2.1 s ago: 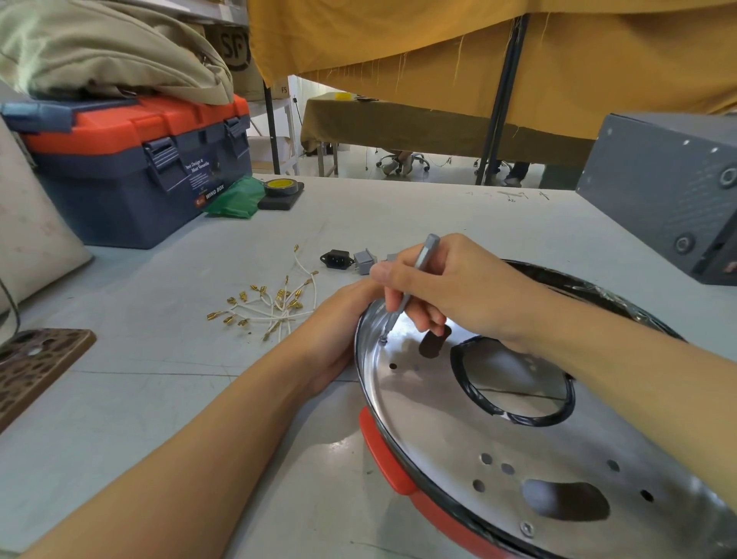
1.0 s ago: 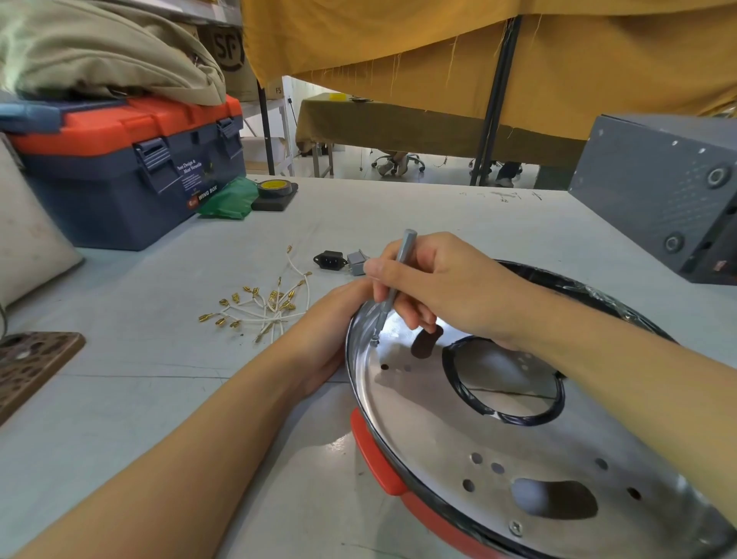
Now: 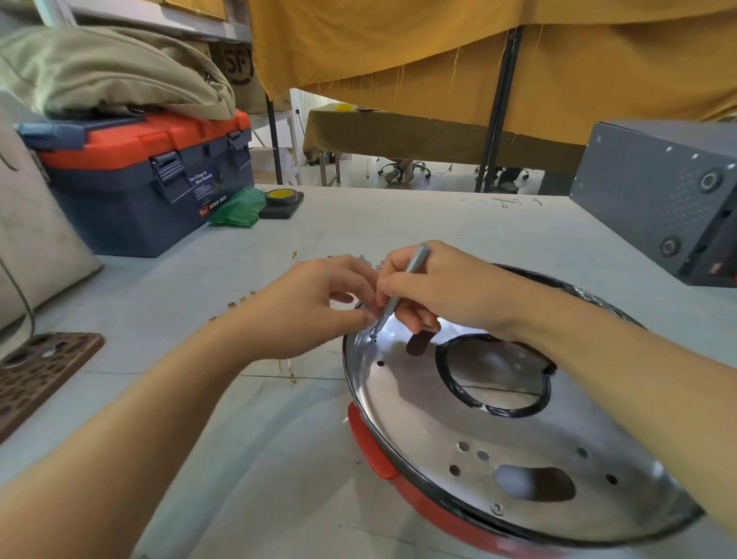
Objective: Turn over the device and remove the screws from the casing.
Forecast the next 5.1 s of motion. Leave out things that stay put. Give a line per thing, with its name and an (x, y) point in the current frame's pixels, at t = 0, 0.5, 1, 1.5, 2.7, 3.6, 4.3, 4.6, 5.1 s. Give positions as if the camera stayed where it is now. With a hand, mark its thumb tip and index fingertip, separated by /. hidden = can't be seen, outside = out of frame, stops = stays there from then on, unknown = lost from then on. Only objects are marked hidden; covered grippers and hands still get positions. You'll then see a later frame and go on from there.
round perforated metal pan: (512, 400) (512, 400) (512, 400) (512, 400) (512, 400) (511, 397) (498, 369) (488, 369) (486, 372)
red plastic ring casing: (455, 526) (455, 526) (455, 526) (455, 526) (455, 526) (479, 511) (474, 468) (467, 472) (468, 481)
slim silver screwdriver: (401, 288) (398, 287) (401, 288) (413, 267) (421, 239) (414, 245) (469, 316) (470, 302) (459, 266)
small silver screw: (372, 339) (372, 340) (372, 339) hidden (334, 298) hidden hidden hidden hidden
left hand: (377, 311)/(391, 315) (374, 334)/(384, 331) (376, 336)/(386, 332) (389, 323)/(385, 326) (323, 294)/(331, 294) (361, 336)/(357, 315) (357, 341)/(353, 318) (356, 299)/(365, 291) (352, 305)/(366, 294)
right hand: (382, 285)/(385, 309) (366, 264)/(380, 302) (387, 283)/(384, 300) (400, 245)/(401, 278) (407, 209)/(395, 248) (388, 222)/(387, 264) (445, 314)/(431, 332) (451, 305)/(435, 321) (445, 257)/(428, 285)

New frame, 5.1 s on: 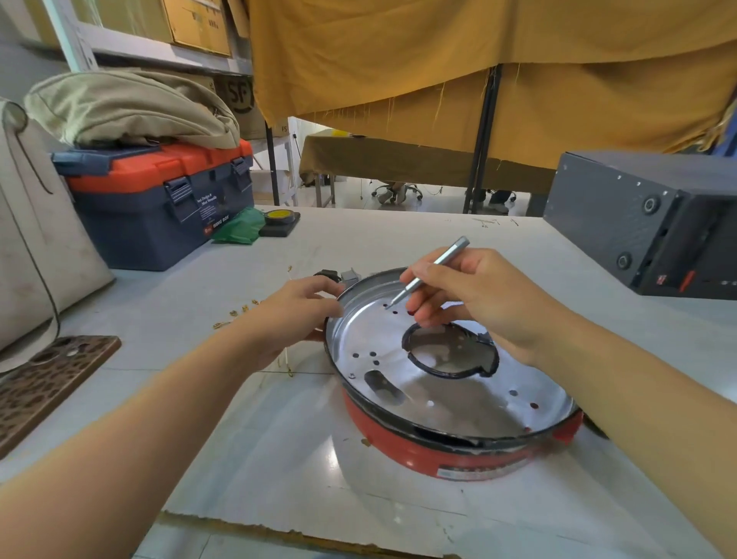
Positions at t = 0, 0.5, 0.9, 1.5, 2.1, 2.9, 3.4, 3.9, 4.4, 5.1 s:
round perforated metal pan: (451, 360) (458, 367) (463, 372) (462, 371) (460, 370) (462, 370) (461, 369) (462, 370) (466, 371) (471, 365)
red plastic ring casing: (443, 462) (450, 475) (446, 480) (446, 479) (444, 479) (439, 481) (436, 479) (441, 478) (438, 477) (452, 475)
slim silver screwdriver: (427, 272) (372, 284) (373, 305) (358, 305) (358, 305) (356, 306) (355, 306) (355, 325) (357, 313) (355, 314)
small silver screw: (352, 375) (352, 375) (356, 359) stops
left hand: (342, 308)/(354, 299) (365, 287)/(379, 300) (364, 286)/(383, 299) (363, 292)/(381, 308) (362, 298)/(378, 311) (360, 293)/(376, 315) (361, 280)/(379, 309) (363, 290)/(382, 304) (363, 291)/(377, 311) (350, 291)/(363, 296)
right hand: (416, 265)/(403, 287) (351, 290)/(358, 296) (355, 310)/(359, 316) (336, 316)/(349, 320) (330, 289)/(367, 323) (336, 307)/(361, 339) (335, 308)/(348, 318) (334, 308)/(365, 295) (336, 303)/(364, 311) (328, 298)/(339, 297)

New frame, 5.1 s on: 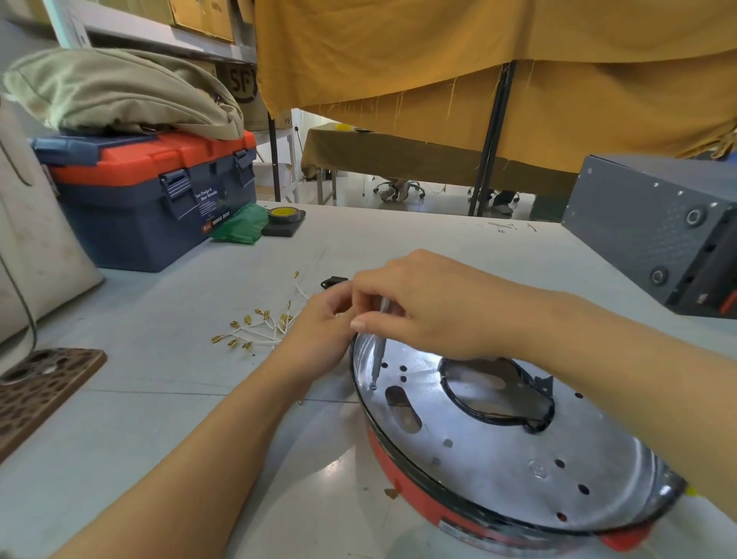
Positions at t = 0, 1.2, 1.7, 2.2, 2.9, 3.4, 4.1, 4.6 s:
slim silver screwdriver: (380, 340) (377, 364) (371, 362) (368, 353) (370, 364) (376, 356) stops
left hand: (370, 308)/(385, 314) (397, 352)/(382, 355) (397, 341)/(362, 342) (374, 359)/(379, 359) (390, 339)/(358, 347) (375, 358)/(377, 358) (379, 350)/(379, 352) (374, 358)/(378, 352)
right hand: (349, 321)/(360, 318) (412, 355)/(377, 356) (414, 363)/(386, 365) (411, 364)/(382, 369) (412, 368)/(388, 374) (410, 368)/(376, 366) (410, 371)/(383, 374) (409, 373)/(384, 374)

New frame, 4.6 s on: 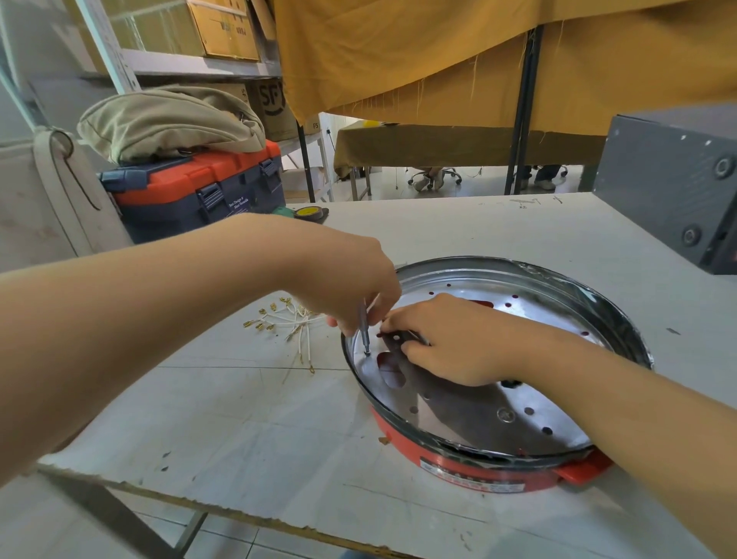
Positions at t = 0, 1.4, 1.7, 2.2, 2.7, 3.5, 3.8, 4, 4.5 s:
left hand: (367, 326)/(368, 321) (391, 311)/(349, 312) (370, 325)/(369, 323) (379, 323)/(359, 319) (390, 316)/(355, 314) (375, 323)/(366, 330) (382, 330)/(368, 331) (381, 328)/(366, 332) (378, 333)/(363, 332)
right hand: (399, 338)/(381, 342) (396, 344)/(380, 337) (397, 346)/(385, 341) (396, 343)/(382, 339) (397, 345)/(383, 340) (400, 344)/(401, 355) (398, 345)/(399, 354) (399, 343)/(398, 353) (400, 342)/(390, 346)

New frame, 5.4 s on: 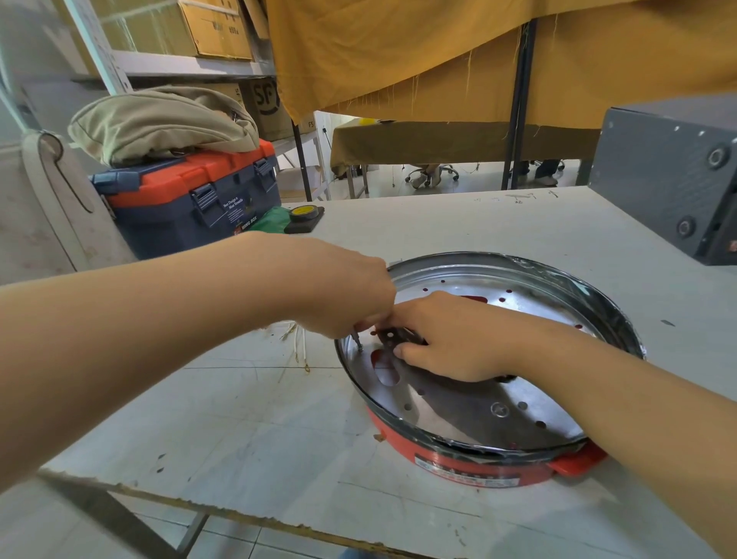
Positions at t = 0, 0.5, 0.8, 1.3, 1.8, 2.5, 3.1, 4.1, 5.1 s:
slim silver screwdriver: (356, 337) (356, 337) (357, 338) hidden hidden hidden (325, 271) (308, 313) (354, 282)
small silver screw: (359, 348) (360, 350) (359, 351) hidden hidden hidden (344, 265) (346, 300) hidden
left hand: (350, 307)/(355, 323) (366, 307)/(368, 318) (363, 317)/(359, 322) (368, 324)/(367, 331) (377, 326)/(359, 326) (345, 280)/(346, 288) (351, 273)/(350, 272) (315, 279)/(319, 269) (341, 242)/(341, 225)
right hand: (390, 340)/(372, 335) (390, 338)/(372, 333) (390, 339)/(372, 334) (392, 339)/(386, 348) (391, 342)/(399, 352) (388, 334)/(373, 331) (344, 256)/(343, 255) (348, 294)/(346, 288) (339, 263)/(343, 263)

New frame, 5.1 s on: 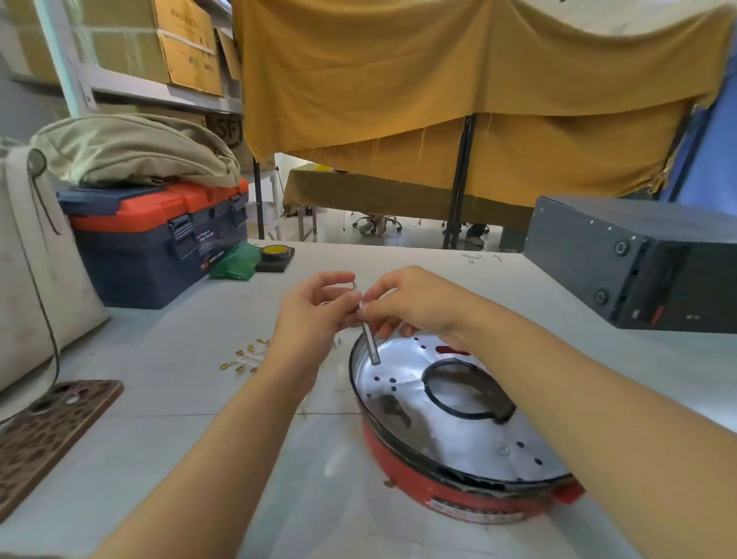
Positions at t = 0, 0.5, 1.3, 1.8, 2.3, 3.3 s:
round perforated metal pan: (470, 401) (453, 386) (447, 383) (451, 309) (456, 256) (467, 299)
slim silver screwdriver: (367, 330) (597, 351) hidden hidden hidden hidden
left hand: (357, 292)/(355, 275) (537, 426)/(524, 395) (568, 487)/(568, 482) (494, 346)/(509, 339) (401, 249)/(396, 235) (440, 259)/(436, 279)
right hand: (355, 311)/(359, 311) (585, 339)/(577, 347) (584, 355)/(582, 385) (559, 322)/(557, 338) (537, 277)/(530, 282) (520, 309)/(515, 318)

